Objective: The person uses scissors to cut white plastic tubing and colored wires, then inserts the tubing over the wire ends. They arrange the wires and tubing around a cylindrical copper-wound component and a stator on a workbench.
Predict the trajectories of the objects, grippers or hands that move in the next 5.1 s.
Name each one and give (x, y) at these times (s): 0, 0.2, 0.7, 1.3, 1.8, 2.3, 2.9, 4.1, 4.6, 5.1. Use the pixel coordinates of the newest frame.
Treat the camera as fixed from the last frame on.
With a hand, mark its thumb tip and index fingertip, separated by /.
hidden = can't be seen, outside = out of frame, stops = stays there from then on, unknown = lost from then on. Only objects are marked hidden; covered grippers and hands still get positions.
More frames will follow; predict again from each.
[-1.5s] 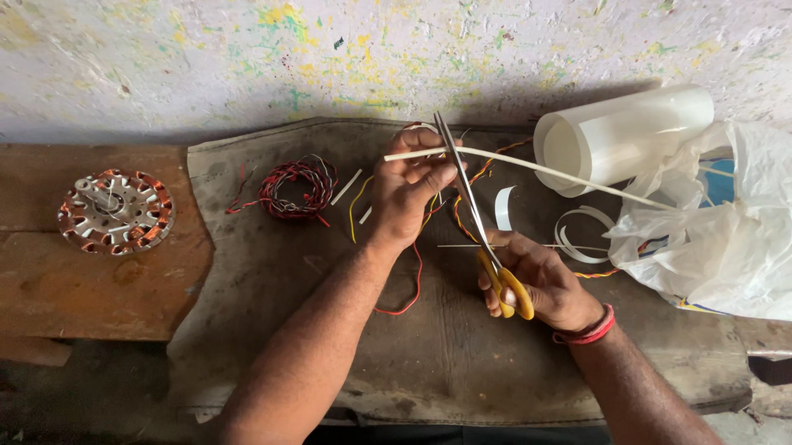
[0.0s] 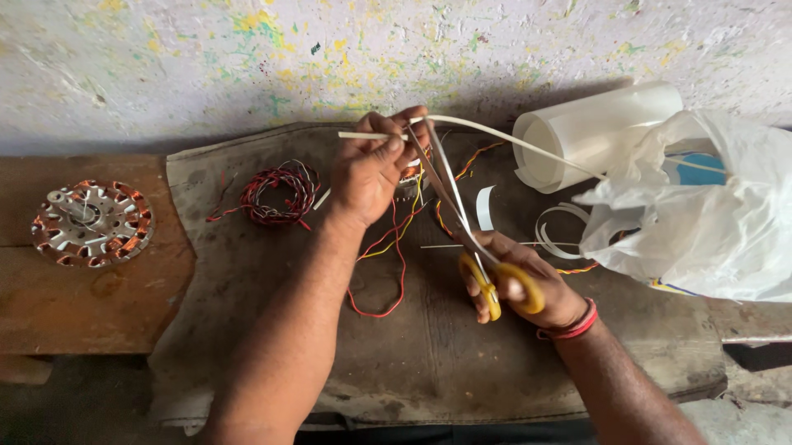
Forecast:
yellow-handled scissors: (473, 242) (477, 239) (493, 229) (491, 228) (484, 233) (485, 231) (483, 231) (492, 231) stops
long white tubing: (514, 140) (501, 131) (540, 161) (540, 161) (518, 167) (522, 168) (527, 160) (541, 163) (551, 163) (542, 165)
short white tubing piece: (371, 135) (364, 126) (374, 142) (409, 150) (437, 157) (431, 161) (434, 161) (438, 166) (445, 172) (440, 169)
left hand: (398, 139)/(392, 135) (391, 132)/(382, 127) (404, 148)/(398, 139) (328, 188)/(325, 182) (453, 182)/(438, 153) (456, 162)/(448, 160) (454, 159)/(445, 159) (458, 165)/(450, 168) stops
right hand: (513, 287)/(459, 245) (537, 280)/(463, 246) (527, 265)/(478, 223) (517, 269)/(480, 222) (512, 282)/(474, 231) (508, 275)/(476, 226) (497, 275)/(475, 227) (512, 272)/(485, 225) stops

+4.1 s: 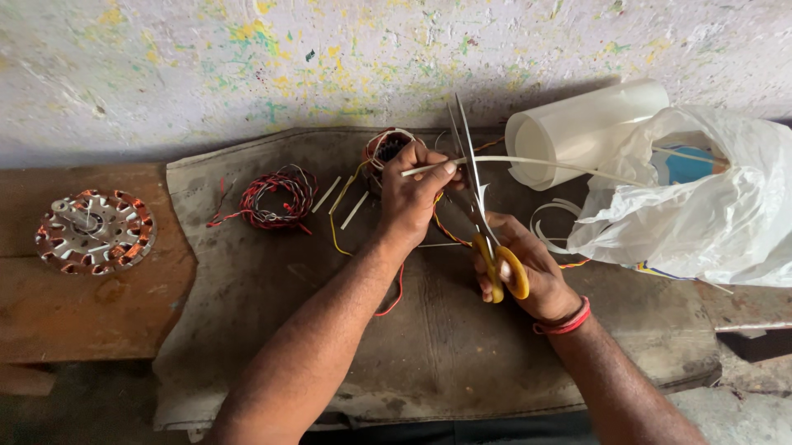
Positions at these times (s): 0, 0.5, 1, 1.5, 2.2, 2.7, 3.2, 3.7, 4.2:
yellow-handled scissors: (484, 227) (487, 224) (487, 225) (484, 225) (511, 196) (508, 192) (508, 192) (511, 188) (539, 179)
long white tubing: (526, 159) (535, 159) (527, 161) (577, 207) stops
short white tubing piece: (429, 167) (437, 172) (431, 170) (417, 170) (416, 149) (321, 181) (320, 199) stops
short white tubing piece: hidden hidden hidden (425, 171) (414, 151) (324, 189) (324, 204) stops
red lead wire: (390, 308) (390, 308) (390, 308) (390, 308) (390, 308) (390, 308) (390, 308) (374, 308) (378, 155)
left hand: (449, 165)/(442, 168) (456, 170)/(448, 169) (451, 170)/(443, 171) (437, 169)/(428, 168) (405, 173)/(406, 162) (313, 186)/(309, 186) (380, 289)/(352, 282) (365, 312)/(362, 307) (360, 170)/(356, 163)
right hand: (504, 267)/(477, 223) (506, 263)/(477, 217) (510, 265)/(477, 219) (484, 263)/(478, 222) (511, 237)/(520, 222) (510, 228)/(520, 207) (509, 229)/(527, 204) (513, 226)/(532, 203) (553, 223)/(559, 163)

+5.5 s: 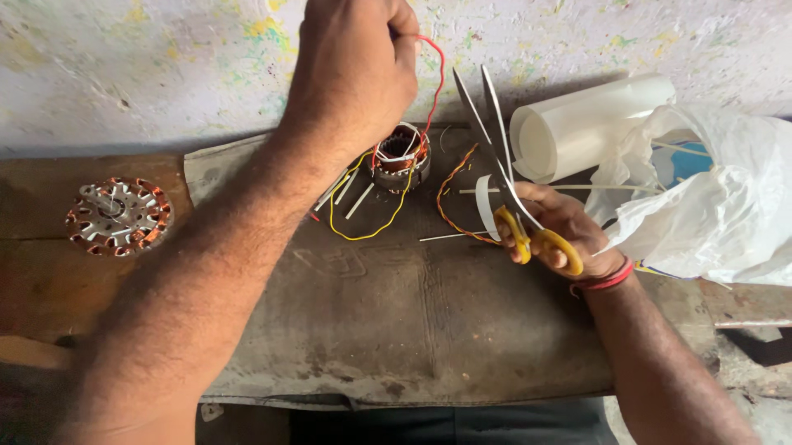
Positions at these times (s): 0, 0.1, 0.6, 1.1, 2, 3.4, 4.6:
yellow-handled scissors: (511, 198) (507, 206) (503, 203) (470, 161) (479, 174) (485, 162) (485, 166)
red lead wire: (441, 59) (449, 66) (455, 66) (476, 110) hidden (444, 154) (444, 154)
yellow lead wire: (361, 237) (361, 237) (361, 237) (361, 237) (361, 237) (384, 248) (465, 88)
left hand: (406, 33)/(404, 45) (419, 44)/(416, 57) (434, 52)/(429, 60) (445, 90)/(441, 95) (438, 124)/(436, 127) (376, 254)/(379, 239) (454, 101)/(444, 93)
right hand: (562, 257)/(504, 190) (549, 264)/(498, 193) (549, 260)/(491, 191) (486, 234)/(465, 145) (506, 245)/(472, 176) (529, 209)/(477, 161) (516, 235)/(475, 162)

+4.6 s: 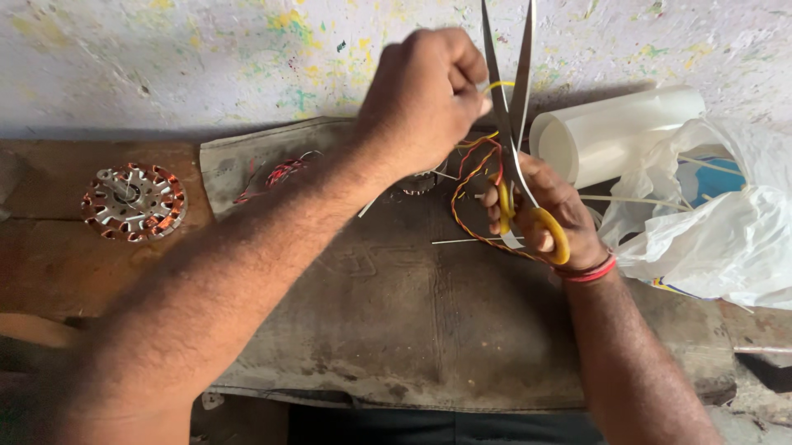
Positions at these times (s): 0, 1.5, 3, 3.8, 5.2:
yellow-handled scissors: (512, 167) (498, 179) (500, 177) (491, 150) (491, 150)
short white tubing piece: hidden hidden (346, 139) (474, 141) (495, 125)
yellow lead wire: (497, 84) (476, 119) (387, 220) (392, 208) (458, 172)
left hand: (484, 98)/(474, 88) (454, 114)/(466, 111) (348, 162)/(346, 154) (392, 277)/(406, 254) (444, 178)/(446, 169)
right hand: (542, 240)/(500, 162) (534, 243)/(494, 173) (516, 219)/(520, 207) (457, 148)/(463, 148) (504, 116)/(483, 117)

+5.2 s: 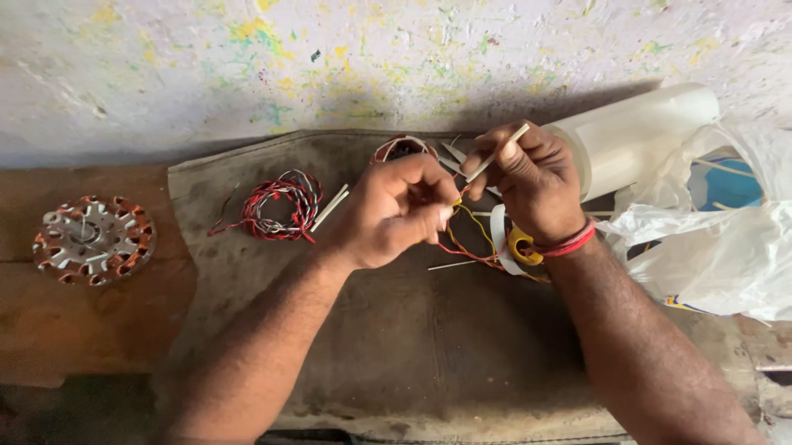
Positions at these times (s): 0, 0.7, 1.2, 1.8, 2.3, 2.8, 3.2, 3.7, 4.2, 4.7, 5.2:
short white tubing piece: (497, 152) (489, 162) (486, 170) (487, 173) (481, 180) (499, 161) (480, 176) (462, 186) (435, 203) (431, 193) (418, 180)
yellow lead wire: (457, 201) (439, 191) (436, 193) (438, 202) (442, 195) (441, 186) (430, 194) (511, 187) (503, 186) (497, 201) (506, 188)
left hand: (443, 215)/(445, 205) (434, 195)/(427, 185) (431, 199)/(424, 189) (445, 223)/(431, 174) (439, 203)/(435, 192) (431, 199)/(421, 193) (428, 207)/(421, 195) (422, 196)/(420, 189) (459, 212)/(446, 175) (422, 195)/(418, 183) (413, 184)/(403, 162)
right hand: (508, 142)/(484, 144) (483, 170)/(480, 162) (474, 178)/(476, 170) (458, 189)/(457, 185) (451, 199)/(454, 193) (468, 174)/(470, 175) (446, 189)/(451, 188) (434, 199)/(439, 190) (476, 194)/(470, 192) (511, 210)/(486, 198) (547, 191)/(514, 189)

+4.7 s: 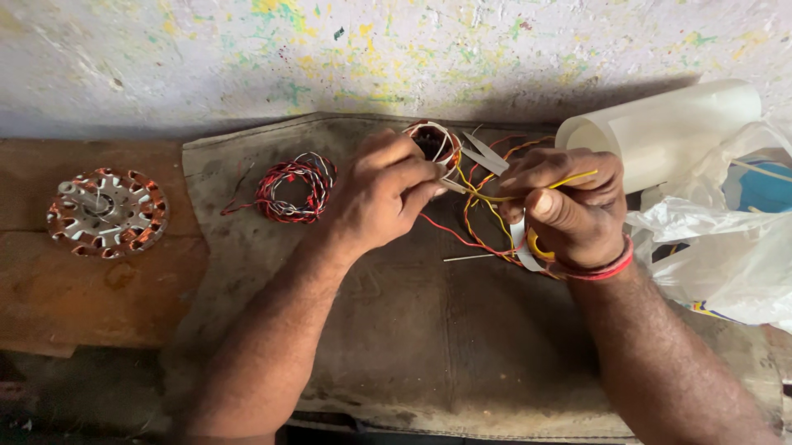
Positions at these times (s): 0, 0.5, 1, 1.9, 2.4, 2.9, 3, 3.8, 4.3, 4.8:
short white tubing piece: (450, 184) (437, 169) (444, 167) (453, 162) (445, 167) (434, 160) (435, 166) (402, 181) stops
short white tubing piece: (338, 201) (338, 201) (338, 201) (338, 201) (338, 201) (338, 201) (338, 201) hidden hidden (424, 148)
yellow lead wire: (520, 195) (530, 182) (533, 174) (541, 160) (541, 159) (540, 161) (541, 180) (347, 263) stops
left hand: (441, 186)/(438, 173) (431, 174)/(423, 150) (430, 170)/(423, 152) (424, 164)/(414, 167) (435, 170)/(451, 150) (436, 163)/(437, 157) (431, 166)/(435, 159) (372, 188)/(365, 180) (376, 212)/(375, 199) (410, 164)/(414, 151)
right hand: (538, 205)/(511, 191) (578, 187)/(542, 183) (581, 175)/(549, 170) (585, 162)/(557, 157) (585, 160)/(556, 155) (580, 169)/(552, 161) (565, 194)/(537, 174) (507, 157)/(504, 155) (492, 182)/(489, 171) (478, 185)/(476, 163)

